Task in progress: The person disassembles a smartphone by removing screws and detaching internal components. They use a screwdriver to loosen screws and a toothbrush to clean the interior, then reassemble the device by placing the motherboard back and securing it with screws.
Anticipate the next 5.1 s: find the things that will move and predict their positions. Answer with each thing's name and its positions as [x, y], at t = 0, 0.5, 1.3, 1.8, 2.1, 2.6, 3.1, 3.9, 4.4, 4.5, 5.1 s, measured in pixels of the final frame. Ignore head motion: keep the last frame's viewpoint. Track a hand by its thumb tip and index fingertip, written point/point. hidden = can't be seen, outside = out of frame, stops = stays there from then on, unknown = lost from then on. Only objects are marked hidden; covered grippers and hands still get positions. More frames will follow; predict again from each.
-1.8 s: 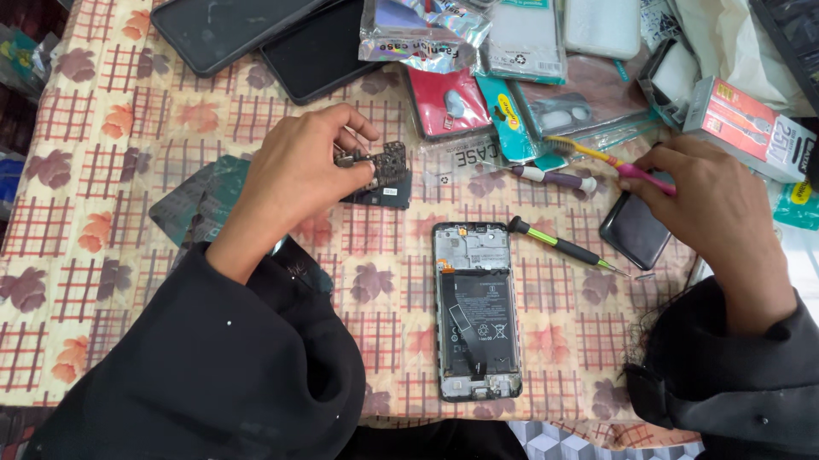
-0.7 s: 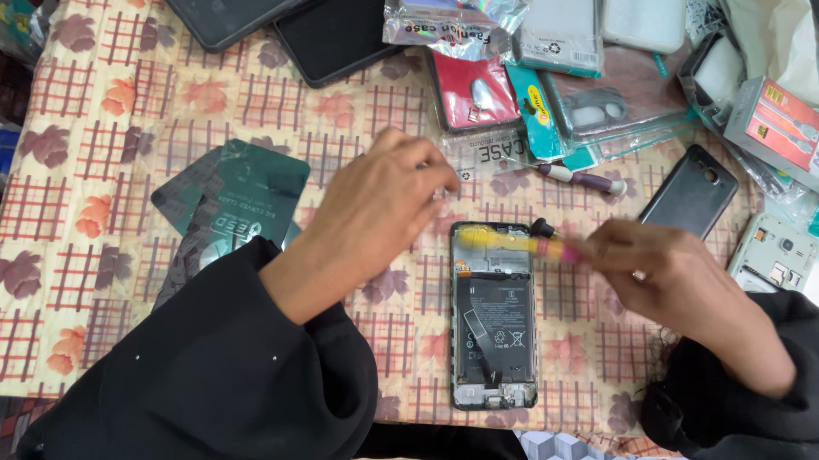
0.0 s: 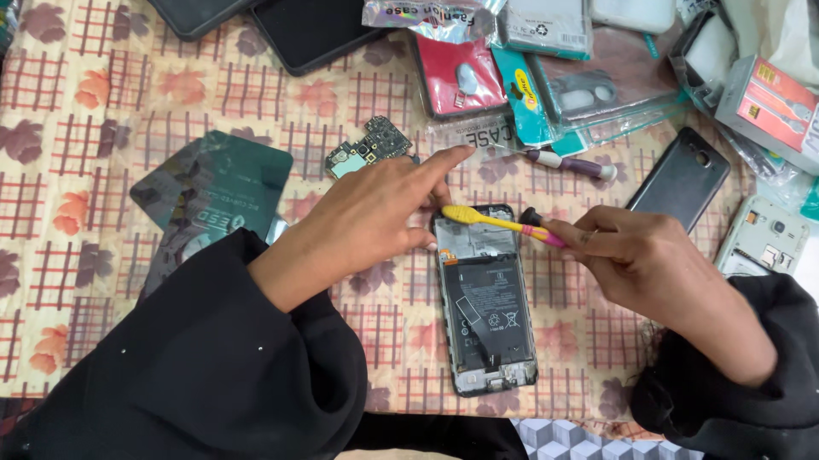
phone motherboard: [367, 149] [367, 149] [367, 149] [367, 149] [367, 149] [367, 149] [367, 149] [367, 149] [367, 149] [367, 149] [385, 144]
yellow and pink toothbrush: [537, 233] [543, 256] [603, 254] [591, 228] [589, 235] [580, 243] [563, 232] [562, 239] [641, 226] [682, 175] [675, 164]
left hand: [430, 245]/[465, 148] [436, 236]/[476, 185] [436, 234]/[470, 208] [459, 268]/[467, 215] [457, 268]/[472, 212] [456, 271]/[474, 210] [455, 270]/[473, 205] [458, 274]/[482, 175] [458, 279]/[472, 216] [454, 281]/[469, 218] [363, 191]/[384, 108]
right hand: [576, 246]/[550, 227] [597, 280]/[560, 265] [648, 271]/[605, 260] [648, 250]/[618, 222] [637, 251]/[613, 239] [620, 264]/[597, 234] [599, 260]/[576, 242] [597, 267]/[565, 248] [694, 242]/[665, 236] [712, 201]/[695, 176] [690, 172]/[706, 159]

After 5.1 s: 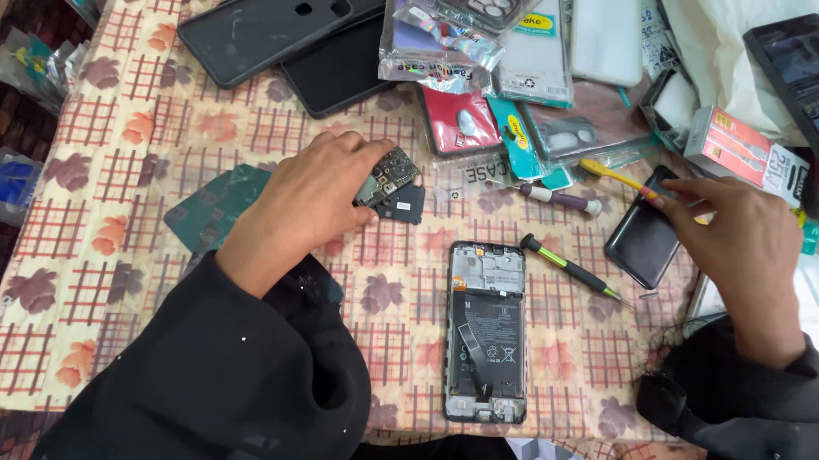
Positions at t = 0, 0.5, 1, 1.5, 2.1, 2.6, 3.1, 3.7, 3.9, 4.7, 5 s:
phone motherboard: [385, 176] [445, 213] [480, 263] [481, 271] [487, 267] stops
green and black screwdriver: [572, 268] [572, 268] [572, 268] [572, 268] [572, 268] [572, 268] [572, 268] [572, 268] [572, 268] [561, 264] [576, 233]
black plastic motherboard cover: [395, 203] [395, 203] [395, 203] [395, 203] [395, 203] [395, 203] [395, 203] [395, 203] [395, 203] [387, 197] [420, 205]
left hand: [364, 219]/[384, 144] [443, 248]/[461, 186] [457, 294]/[496, 236] [459, 293]/[488, 254] [467, 296]/[484, 273] [466, 302]/[485, 281] [469, 297]/[469, 272] [454, 279]/[468, 275] [444, 283]/[445, 284] [365, 221]/[388, 154] [404, 239]/[403, 183]
right hand: [663, 201]/[677, 189] [542, 292]/[533, 278] [519, 311]/[507, 295] [521, 307]/[514, 297] [525, 299]/[506, 288] [529, 301]/[502, 282] [526, 287]/[509, 279] [518, 288]/[513, 282] [522, 293]/[503, 283] [557, 275]/[552, 217] [575, 235]/[586, 167]

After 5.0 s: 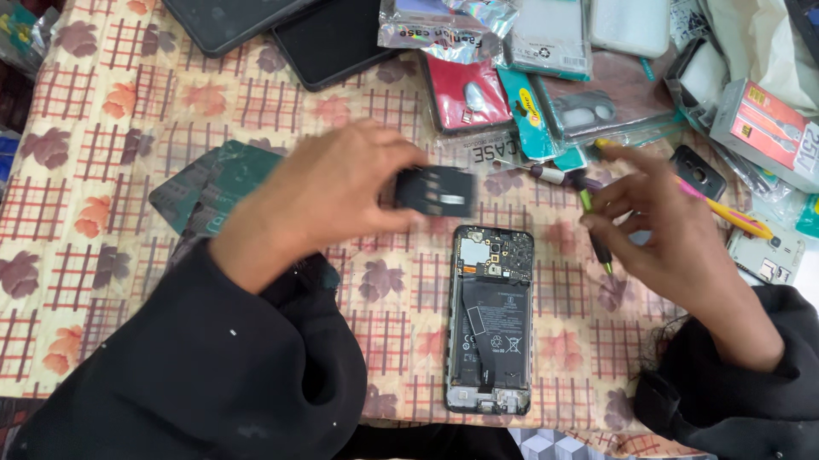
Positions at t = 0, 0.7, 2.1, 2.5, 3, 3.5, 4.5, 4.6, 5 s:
green and black screwdriver: [594, 224] [653, 211] [542, 245] [571, 267] [589, 239] [593, 245] [619, 265] [600, 254] [593, 243]
black plastic motherboard cover: [433, 190] [500, 250] [507, 248] [517, 250] [522, 253] [582, 264] stops
left hand: [414, 225]/[414, 167] [483, 284]/[485, 227] [489, 278]/[504, 242] [485, 279]/[504, 241] [483, 278]/[500, 241] [509, 279]/[527, 258] [525, 405]/[537, 402] [534, 354]/[544, 350] [511, 311]/[519, 298]
right hand: [594, 225]/[610, 154] [660, 219]/[742, 193] [507, 270]/[556, 224] [522, 285]/[566, 265] [522, 275]/[603, 236] [559, 269]/[604, 243] [528, 276]/[637, 254] [531, 278]/[610, 238] [530, 262]/[606, 226]

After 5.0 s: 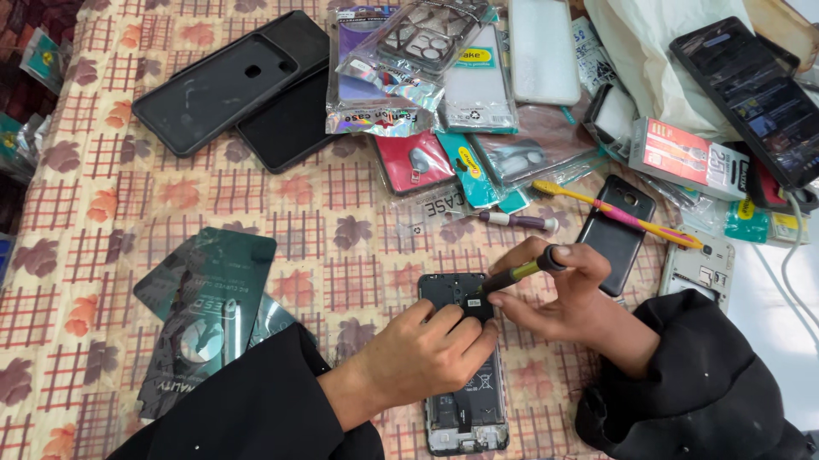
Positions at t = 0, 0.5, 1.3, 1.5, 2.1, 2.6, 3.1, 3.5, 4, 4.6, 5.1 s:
green and black screwdriver: [521, 271] [509, 278] [507, 250] [498, 287] [498, 287] [524, 337] [494, 343] [488, 283] [502, 255] [513, 263] [515, 272]
left hand: [476, 341]/[482, 327] [449, 279]/[447, 239] [443, 318]/[435, 268] [444, 315]/[436, 272] [449, 327]/[439, 267] [447, 316]/[428, 276] [448, 319]/[442, 267] [457, 316]/[446, 276] [454, 313]/[447, 264] [459, 327]/[449, 264] [458, 325]/[448, 267]
right hand: [491, 290]/[542, 251] [489, 304]/[537, 268] [483, 287]/[532, 238] [469, 306]/[514, 275] [491, 299]/[518, 282] [528, 358]/[498, 307] [475, 337]/[517, 377] [476, 322]/[490, 281] [475, 284]/[540, 234] [482, 284]/[549, 248] [486, 292]/[557, 256]

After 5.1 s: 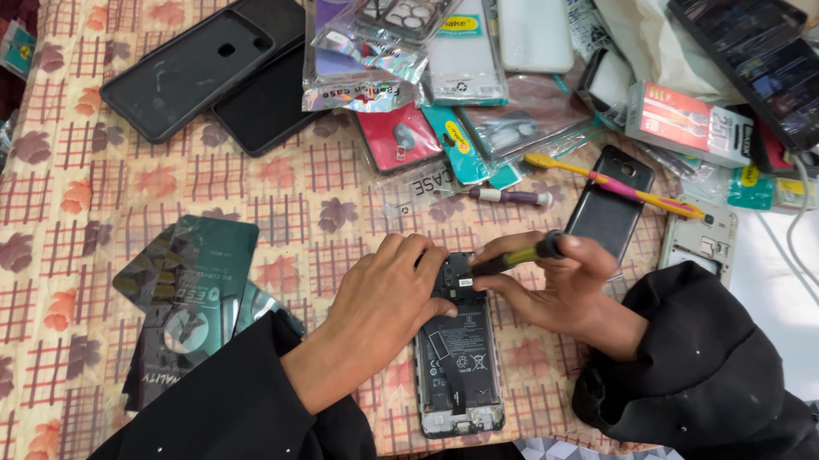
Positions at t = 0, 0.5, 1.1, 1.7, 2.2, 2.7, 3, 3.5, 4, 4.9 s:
green and black screwdriver: [511, 259] [515, 253] [514, 267] [520, 244] [517, 261] [529, 263] [557, 270] [556, 298] [533, 310] [559, 340]
black plastic motherboard cover: [456, 277] [442, 276] [437, 274] [447, 275] [449, 278] [441, 284] [439, 278] [362, 248] [331, 244] [331, 244]
left hand: [453, 316]/[441, 257] [454, 316]/[436, 263] [451, 313]/[438, 264] [444, 301]/[437, 255] [447, 313]/[431, 259] [449, 315]/[434, 256] [445, 274]/[429, 265] [374, 225]/[361, 201] [427, 281]/[427, 263] [422, 278]/[422, 263]
right hand: [481, 281]/[554, 241] [484, 271]/[547, 236] [484, 279]/[550, 254] [516, 265]/[542, 235] [488, 274]/[563, 233] [513, 274]/[575, 247] [535, 280]/[613, 263] [500, 295]/[514, 288] [484, 317]/[488, 306] [506, 329]/[507, 319]

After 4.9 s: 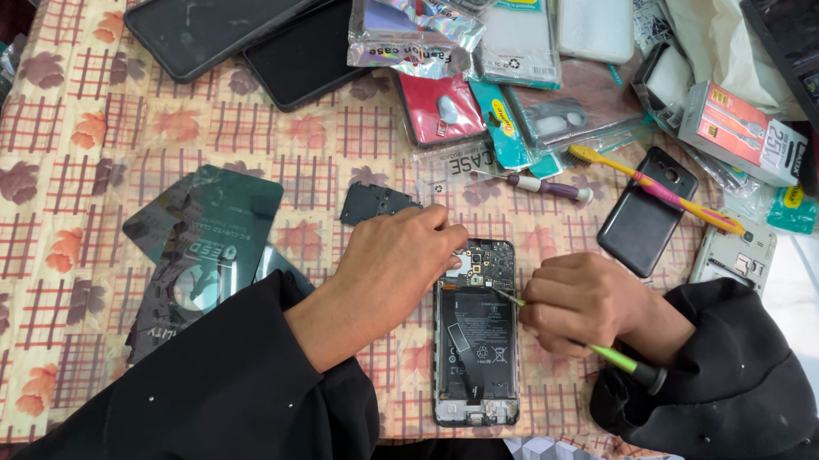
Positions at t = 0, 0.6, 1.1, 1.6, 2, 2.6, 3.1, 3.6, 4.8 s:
phone motherboard: [477, 264] [477, 264] [477, 264] [477, 264] [497, 267] [493, 264] [493, 267] [484, 268] [484, 271]
green and black screwdriver: [586, 340] [586, 314] [580, 309] [578, 311] [566, 301] [567, 300] [572, 300] [595, 284] [575, 239]
left hand: [448, 262]/[450, 247] [456, 293]/[450, 248] [464, 297]/[468, 255] [478, 294]/[482, 243] [475, 289]/[488, 245] [478, 285]/[480, 269] [458, 286]/[472, 281] [466, 273]/[457, 244] [465, 294]/[478, 246]
right hand: [531, 322]/[533, 313] [544, 277]/[541, 270] [530, 279]/[533, 270] [529, 281]/[531, 270] [513, 287]/[521, 268] [515, 282]/[522, 267] [520, 274]/[524, 264] [534, 263]/[534, 265] [530, 225]/[518, 244]

